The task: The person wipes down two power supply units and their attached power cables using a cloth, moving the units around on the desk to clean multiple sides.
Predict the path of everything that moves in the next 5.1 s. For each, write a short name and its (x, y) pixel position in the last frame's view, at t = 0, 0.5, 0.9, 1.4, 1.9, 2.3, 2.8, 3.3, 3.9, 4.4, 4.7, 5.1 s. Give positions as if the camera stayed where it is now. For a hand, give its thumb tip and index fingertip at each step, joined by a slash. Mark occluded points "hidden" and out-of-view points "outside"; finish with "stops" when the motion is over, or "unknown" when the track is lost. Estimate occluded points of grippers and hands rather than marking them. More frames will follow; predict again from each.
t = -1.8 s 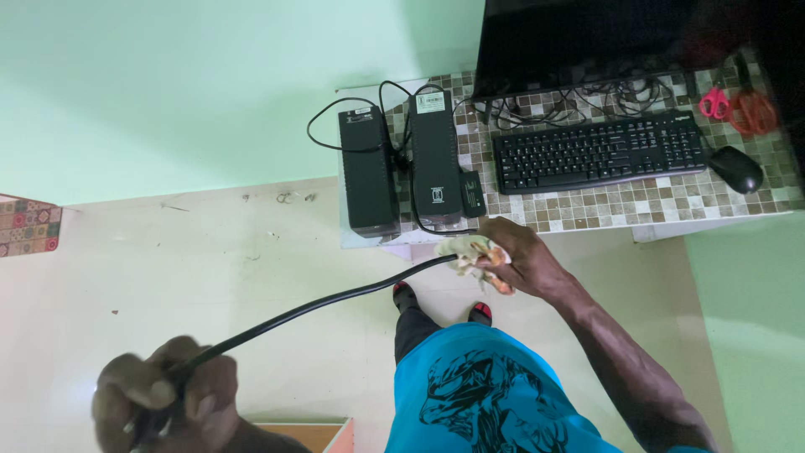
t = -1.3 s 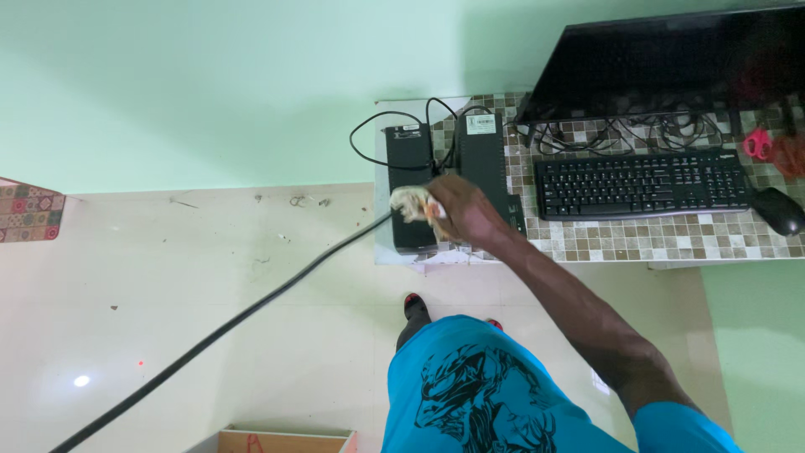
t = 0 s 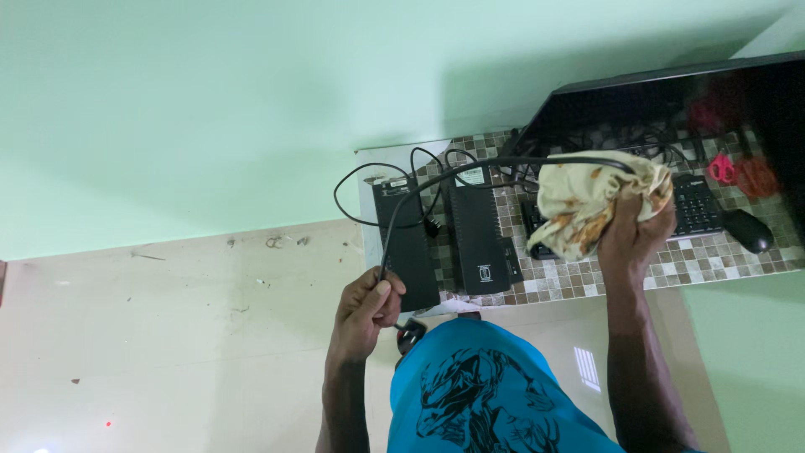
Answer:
cream floral cloth: (591, 201) (507, 255) (431, 210) (459, 161) (496, 187) (437, 163) (459, 169) (454, 182) (466, 161) (509, 272) (422, 289) (410, 204)
black power cable with plug: (459, 170) (426, 124) (321, 272) (197, 353) (236, 334) (253, 413) outside (186, 359) (232, 319) (254, 263) (206, 342) (126, 448)
left hand: (385, 284)/(397, 291) (485, 227)/(502, 206) (473, 247)/(487, 240) (429, 265)/(442, 253) (443, 278)/(455, 271) (432, 327)/(436, 320) (360, 349)/(372, 336) (366, 304)/(374, 292) (398, 287)/(412, 278) (401, 256)/(415, 247) (422, 282)/(432, 269) (358, 310)/(370, 299)
right hand: (632, 187)/(621, 188) (520, 263)/(517, 238) (451, 221)/(444, 203) (466, 169)/(476, 158) (503, 194)/(511, 186) (446, 182)/(437, 166) (460, 167)/(461, 163) (471, 207)/(457, 195) (470, 192)/(468, 167) (517, 285)/(513, 267) (444, 293)/(427, 260) (427, 200)/(413, 185)

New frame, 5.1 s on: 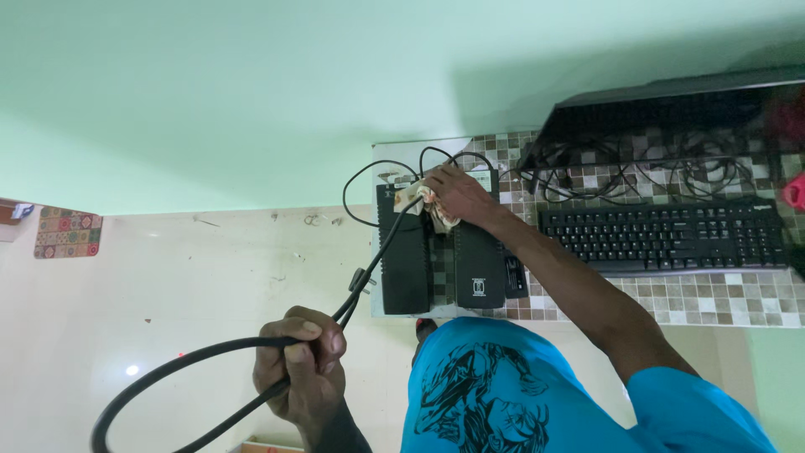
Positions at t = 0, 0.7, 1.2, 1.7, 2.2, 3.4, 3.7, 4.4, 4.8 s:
cream floral cloth: (421, 201) (463, 162) (471, 227) (452, 259) (393, 290) (458, 283) (383, 286) (437, 218) (434, 186)
black power cable with plug: (103, 425) (78, 428) (111, 334) (215, 253) (133, 253) (190, 222) (259, 226) (263, 274) (142, 346)
left hand: (293, 341)/(313, 327) (270, 336)/(292, 322) (294, 305)/(322, 288) (342, 292)/(379, 277) (230, 290)/(250, 220) (250, 285)/(290, 209) (262, 283)/(324, 252) (250, 309)/(309, 300) (151, 335)/(204, 327)
right hand: (440, 198)/(426, 182) (473, 151)/(485, 151) (490, 244)/(487, 228) (466, 303)/(465, 275) (391, 344)/(378, 316) (451, 310)/(456, 294) (383, 279)/(383, 255) (429, 251)/(429, 225) (450, 205)/(443, 188)

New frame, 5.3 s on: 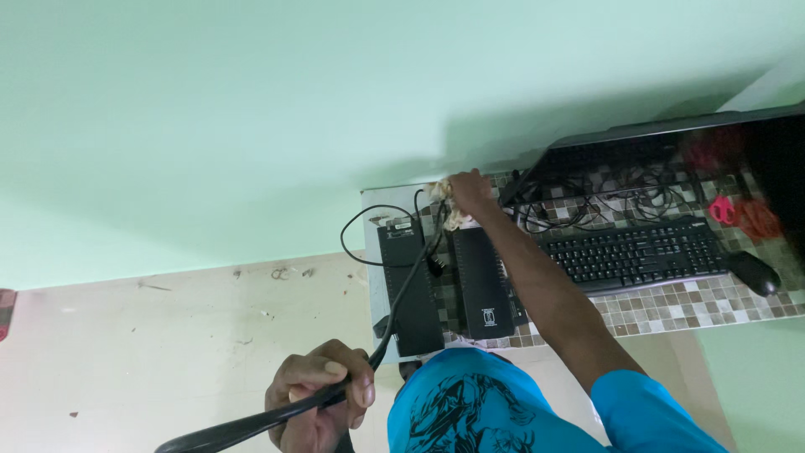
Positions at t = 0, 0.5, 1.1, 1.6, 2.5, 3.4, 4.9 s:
cream floral cloth: (448, 204) (458, 199) (486, 210) (487, 279) (477, 313) (452, 266) (463, 297)
black power cable with plug: (170, 447) outside (253, 363) (247, 350) (283, 327) (315, 287) (462, 109)
left hand: (289, 386)/(336, 369) (325, 372)/(362, 342) (365, 322)/(403, 300) (368, 313)/(405, 286) (396, 297)/(426, 275) (422, 270)/(437, 252) (469, 140)/(476, 119)
right hand: (459, 198)/(461, 193) (460, 196)/(465, 195) (490, 218)/(488, 209) (505, 282)/(500, 256) (488, 316)/(495, 280) (467, 279)/(459, 253) (473, 297)/(478, 277)

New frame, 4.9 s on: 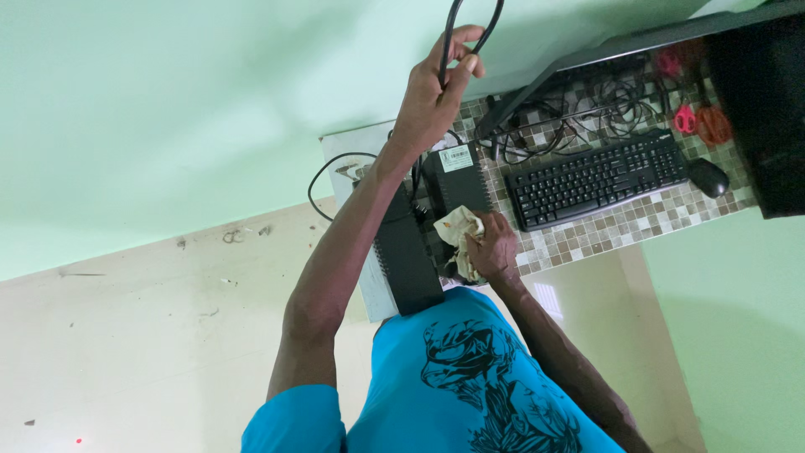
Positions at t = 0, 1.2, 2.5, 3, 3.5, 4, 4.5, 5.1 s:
cream floral cloth: (459, 237) (443, 235) (425, 197) (427, 185) (431, 203) (423, 206) (402, 166) (386, 167)
black power cable with plug: (453, 19) (370, 91) (384, 87) stops
black power supply unit with small label: (405, 254) (405, 254) (405, 254) (405, 254) (420, 229) (399, 231) (393, 240) (384, 242)
thinner black power cable with plug: (309, 189) (309, 189) (315, 156) (309, 178) (305, 139) stops
left hand: (471, 60)/(477, 31) (455, 128)/(443, 100) (374, 146)/(366, 140) (361, 178)/(360, 157) (434, 218)/(377, 187) (412, 229)/(349, 197) (388, 234)/(335, 203) (380, 236)/(331, 205)
right hand: (468, 236)/(473, 215) (454, 240)/(448, 215) (417, 206)/(421, 196) (423, 195)/(424, 180) (439, 239)/(441, 221) (421, 238)/(420, 219) (402, 200)/(399, 177) (389, 196)/(386, 171)

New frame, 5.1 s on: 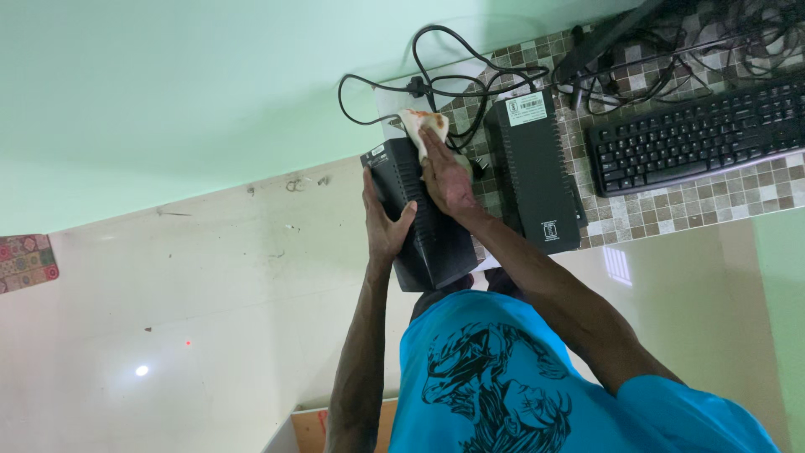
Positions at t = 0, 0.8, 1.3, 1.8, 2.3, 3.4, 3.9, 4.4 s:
cream floral cloth: (424, 128) (457, 159) (448, 198) (481, 232) (444, 257) (395, 285) (409, 244) (394, 264)
black power supply unit with small label: (418, 214) (422, 212) (416, 217) (432, 226) (395, 229) stops
left hand: (415, 205)/(364, 170) (431, 198)/(371, 163) (439, 197)/(375, 163) (457, 185)/(395, 149) (385, 266)/(388, 244) (376, 291)/(346, 271) (385, 289)/(375, 281) (365, 248)/(377, 239)
right hand: (427, 162)/(424, 133) (454, 182)/(455, 166) (438, 236)/(447, 199) (463, 260)/(473, 236) (465, 234)/(446, 227) (414, 273)/(411, 259) (436, 234)/(422, 219) (431, 235)/(417, 207)

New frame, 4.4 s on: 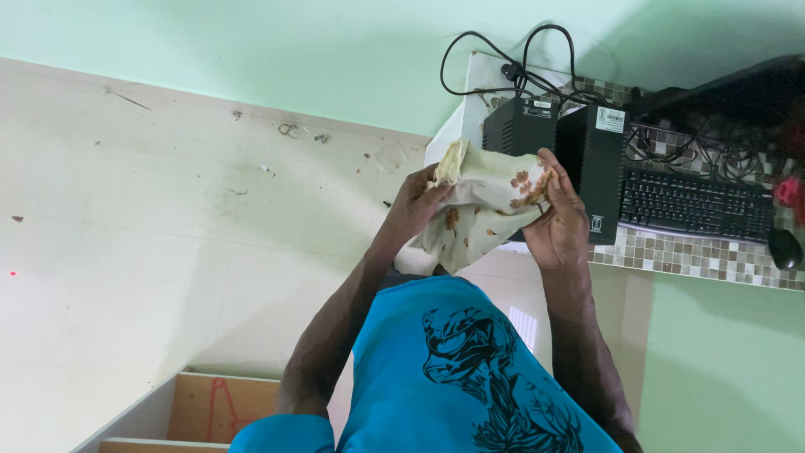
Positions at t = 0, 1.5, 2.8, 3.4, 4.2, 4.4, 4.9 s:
cream floral cloth: (478, 204) (458, 212) (440, 207) (444, 213) (459, 224) (447, 189) (451, 213)
left hand: (450, 183)/(458, 182) (447, 193)/(454, 164) (405, 186)/(423, 195) (411, 212)/(425, 195) (384, 201)/(379, 189) (415, 212)/(433, 202) (447, 212)/(455, 196)
right hand: (554, 179)/(541, 155) (490, 226)/(498, 193) (467, 220)/(468, 205) (466, 232)/(472, 201) (487, 216)/(485, 210) (464, 237)/(459, 216) (483, 236)/(496, 210)

